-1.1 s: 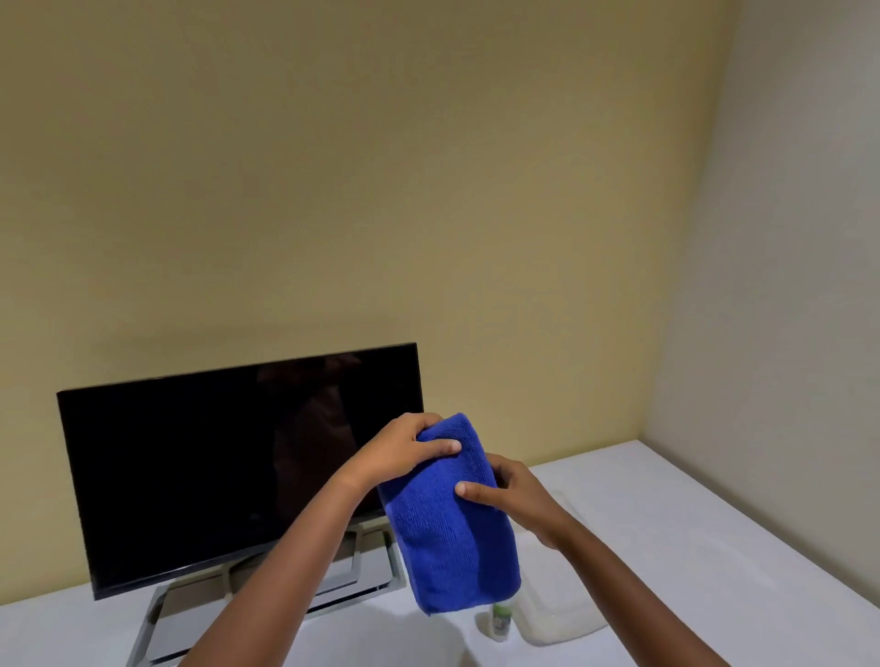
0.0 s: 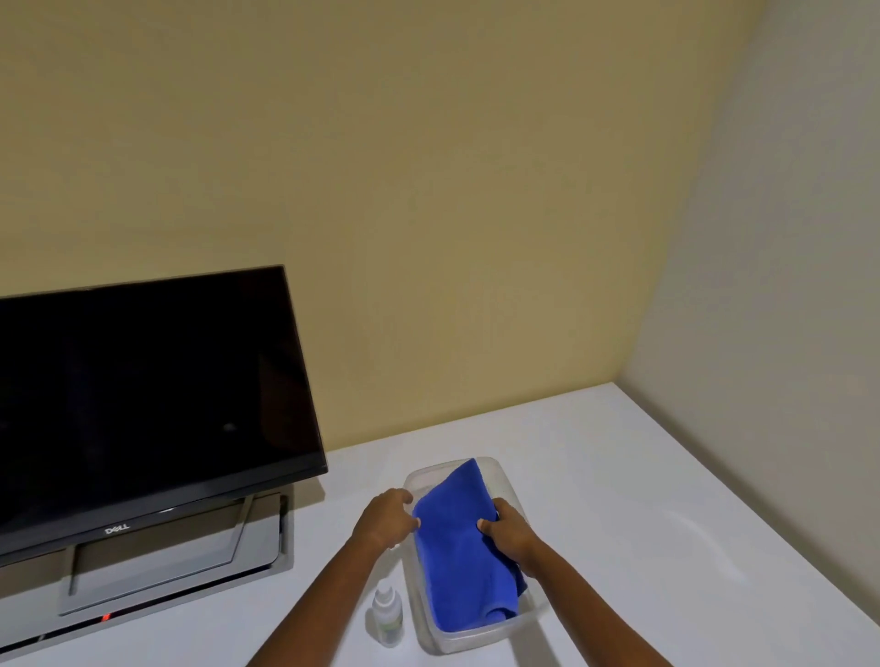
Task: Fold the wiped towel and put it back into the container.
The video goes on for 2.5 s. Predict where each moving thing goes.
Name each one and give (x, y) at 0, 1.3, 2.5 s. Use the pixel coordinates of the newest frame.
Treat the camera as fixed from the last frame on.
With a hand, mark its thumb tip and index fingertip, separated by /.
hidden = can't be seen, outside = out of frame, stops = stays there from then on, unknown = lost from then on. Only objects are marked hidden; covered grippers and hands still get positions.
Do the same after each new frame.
small white spray bottle: (388, 615) (388, 615) (425, 477)
left hand: (415, 517)/(407, 491) (367, 554)/(384, 530) (414, 527)/(409, 500)
right hand: (482, 523)/(479, 512) (375, 607)/(375, 554) (420, 483)/(418, 470)

